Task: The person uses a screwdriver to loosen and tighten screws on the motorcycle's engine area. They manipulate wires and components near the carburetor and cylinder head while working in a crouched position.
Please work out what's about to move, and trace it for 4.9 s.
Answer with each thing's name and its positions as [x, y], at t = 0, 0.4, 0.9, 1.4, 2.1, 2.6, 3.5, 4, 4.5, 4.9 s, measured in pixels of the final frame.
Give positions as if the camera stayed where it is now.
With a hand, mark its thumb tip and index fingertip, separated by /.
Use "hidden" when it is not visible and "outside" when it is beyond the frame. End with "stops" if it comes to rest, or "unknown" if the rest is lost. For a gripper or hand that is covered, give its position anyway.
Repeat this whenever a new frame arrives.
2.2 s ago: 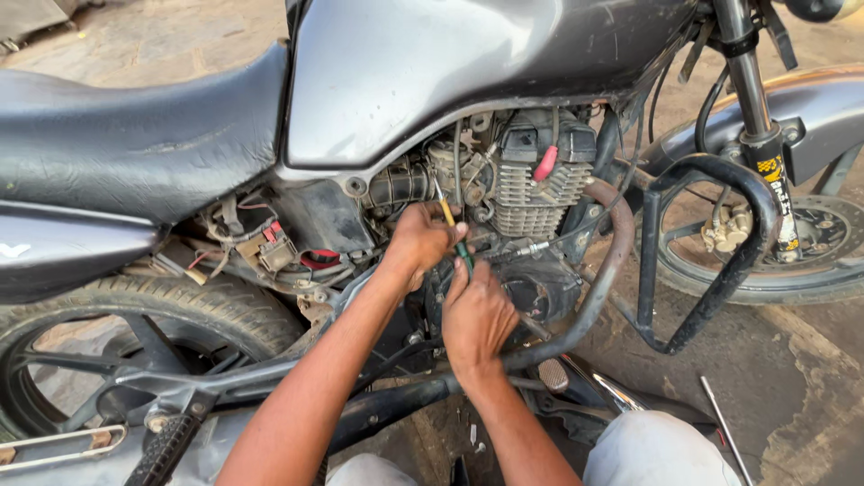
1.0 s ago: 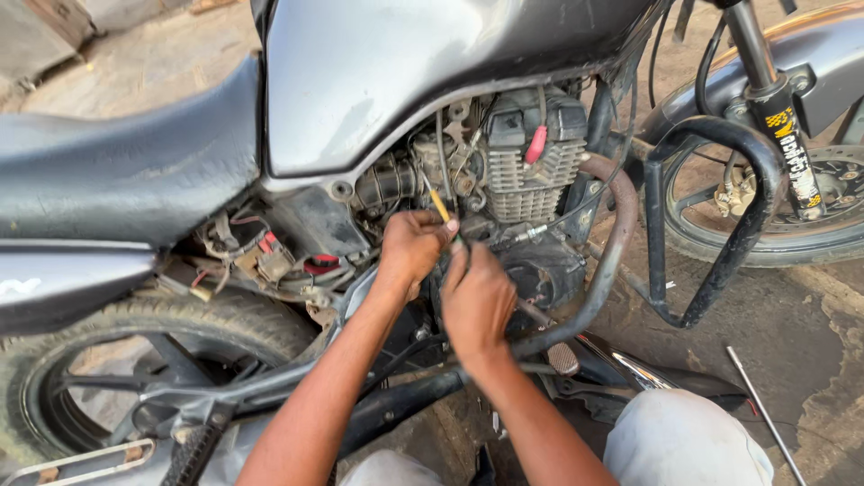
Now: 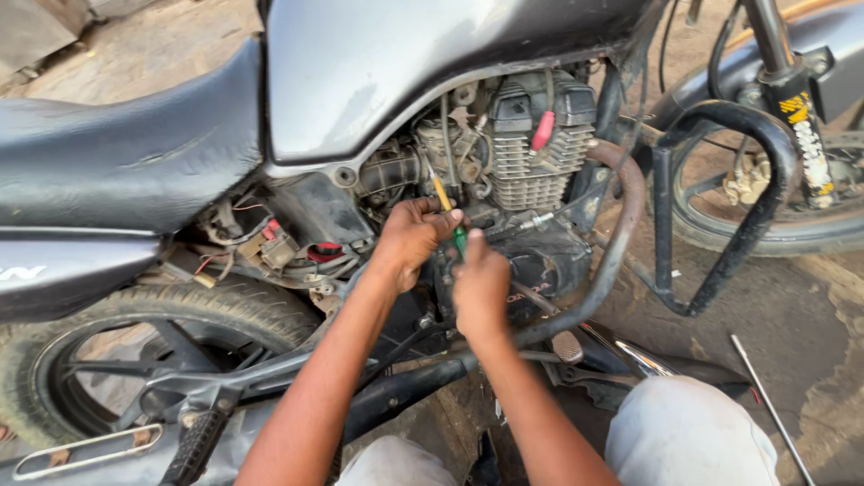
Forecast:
left hand: [461, 213]/[460, 212] [460, 210]/[460, 212] [461, 207]/[463, 211] [460, 206]/[460, 206] [455, 206]/[458, 211] [447, 203]/[451, 211] [399, 183]/[401, 183] [415, 192]/[416, 193] [422, 202]/[420, 195] [395, 174]/[401, 175]
right hand: [471, 234]/[464, 254] [472, 229]/[461, 247] [473, 220]/[458, 236] [470, 221]/[456, 244] [461, 228]/[463, 240] [455, 228]/[460, 241] [466, 202]/[465, 209] [456, 221]/[471, 218] [457, 213]/[465, 218] [449, 222]/[464, 226]

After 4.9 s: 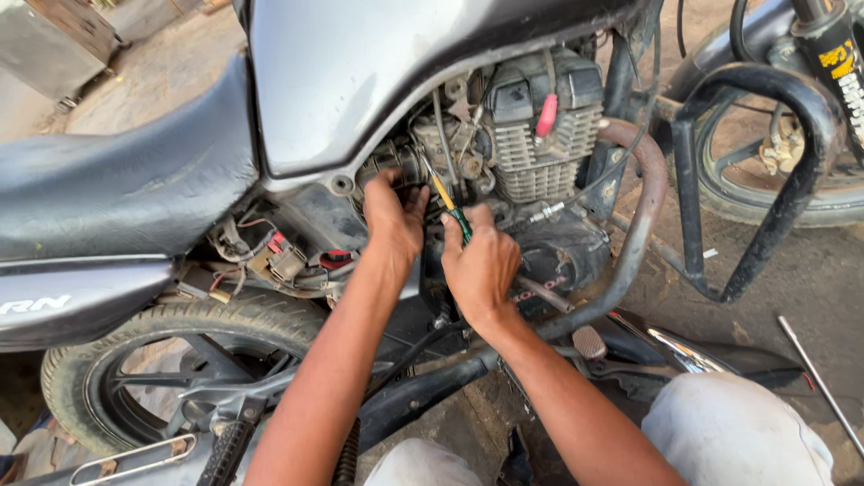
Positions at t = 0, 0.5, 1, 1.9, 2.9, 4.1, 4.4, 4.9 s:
green-handled screwdriver with yellow shaft: [454, 212] [460, 209] [449, 207] [456, 203] [518, 187] [513, 187] [514, 188] [505, 193]
left hand: [394, 172]/[400, 172] [399, 157]/[408, 167] [405, 152]/[400, 167] [418, 161]/[419, 175] [456, 207]/[438, 202] [487, 149]/[471, 57] [475, 146]/[464, 64] [467, 138]/[451, 62]
right hand: [448, 217]/[465, 219] [459, 206]/[461, 218] [442, 216]/[457, 215] [450, 200]/[458, 216] [520, 195]/[523, 186] [519, 183]/[516, 209] [519, 183]/[511, 211] [511, 186]/[497, 215]

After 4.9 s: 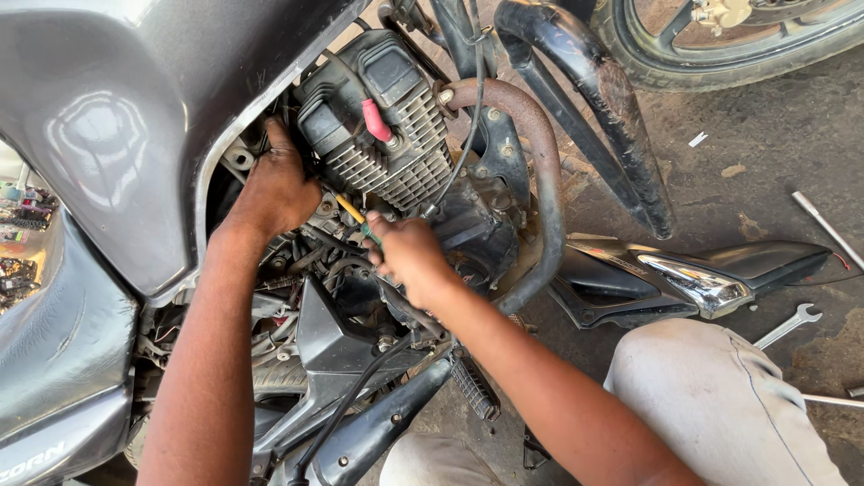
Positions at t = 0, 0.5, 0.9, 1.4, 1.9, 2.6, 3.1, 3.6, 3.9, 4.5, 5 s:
left hand: [303, 186]/[256, 115] [320, 166]/[258, 104] [320, 166]/[269, 101] [303, 149]/[261, 97] [307, 154]/[262, 98] [307, 146]/[266, 95] [308, 148]/[269, 93] [308, 150]/[273, 95] [311, 151]/[274, 98] [307, 155]/[268, 96] [308, 154]/[275, 108]
right hand: [368, 215]/[366, 247] [361, 220]/[382, 231] [354, 224]/[380, 232] [352, 223]/[379, 229] [362, 215]/[380, 249] [356, 220]/[380, 237] [362, 222]/[387, 224] [362, 223]/[390, 223] [373, 210]/[392, 249] [356, 214]/[384, 231] [359, 203]/[381, 239]

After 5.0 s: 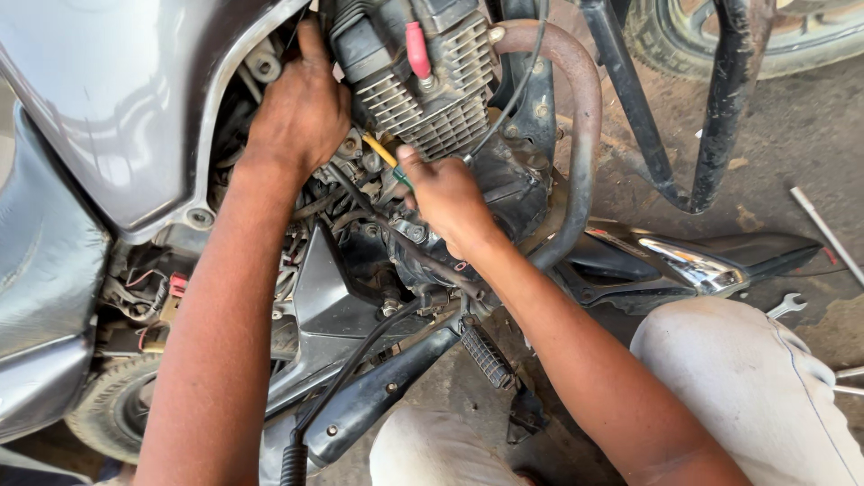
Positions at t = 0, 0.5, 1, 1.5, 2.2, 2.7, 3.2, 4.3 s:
left hand: [334, 84]/[297, 18] [332, 81]/[315, 17] [333, 77]/[326, 17] [338, 91]/[321, 17] [339, 85]/[299, 17] [334, 87]/[295, 10] [333, 104]/[292, 9] [334, 131]/[296, 16]
right hand: [391, 149]/[409, 195] [398, 140]/[410, 184] [399, 149]/[413, 190] [403, 148]/[416, 184] [388, 158]/[421, 192] [396, 154]/[417, 194] [398, 140]/[416, 188] [399, 161]/[427, 186]

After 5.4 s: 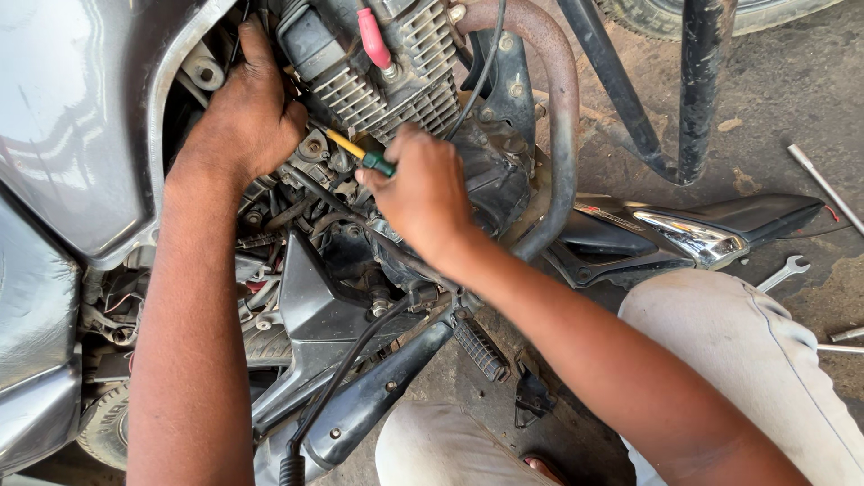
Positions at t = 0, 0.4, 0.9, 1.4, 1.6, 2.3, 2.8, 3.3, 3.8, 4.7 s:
green-handled screwdriver with yellow shaft: [365, 157] [365, 159] [365, 154] [363, 154] [364, 152] [368, 154] [367, 151] [360, 163] [346, 166] [347, 154]
left hand: [288, 106]/[237, 7] [291, 107]/[240, 8] [298, 103]/[257, 30] [293, 99]/[250, 24] [291, 97]/[251, 29] [291, 99]/[246, 25] [301, 106]/[253, 29] [343, 175]/[269, 16] [346, 161]/[279, 14] [345, 155]/[278, 12]
right hand: [362, 168]/[389, 166] [371, 135]/[367, 181] [361, 154]/[394, 169] [358, 167]/[383, 173] [352, 167]/[387, 163] [364, 168]/[390, 161] [375, 141]/[375, 156] [381, 124]/[387, 145] [373, 197]/[385, 176] [361, 186]/[385, 187]

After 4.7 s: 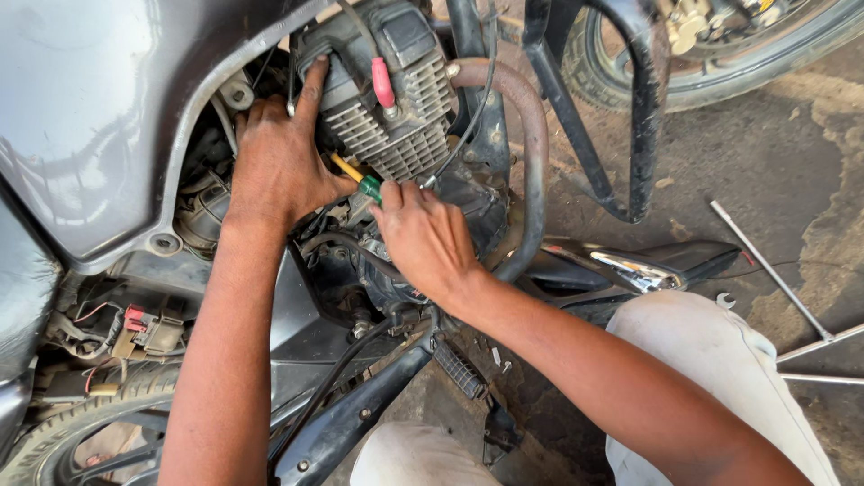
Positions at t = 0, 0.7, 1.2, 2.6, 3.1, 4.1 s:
right hand: [374, 208]/[393, 211] [369, 184]/[391, 195] [361, 199]/[391, 202] [367, 187]/[390, 189] [379, 175]/[379, 184] [388, 191]/[383, 162]

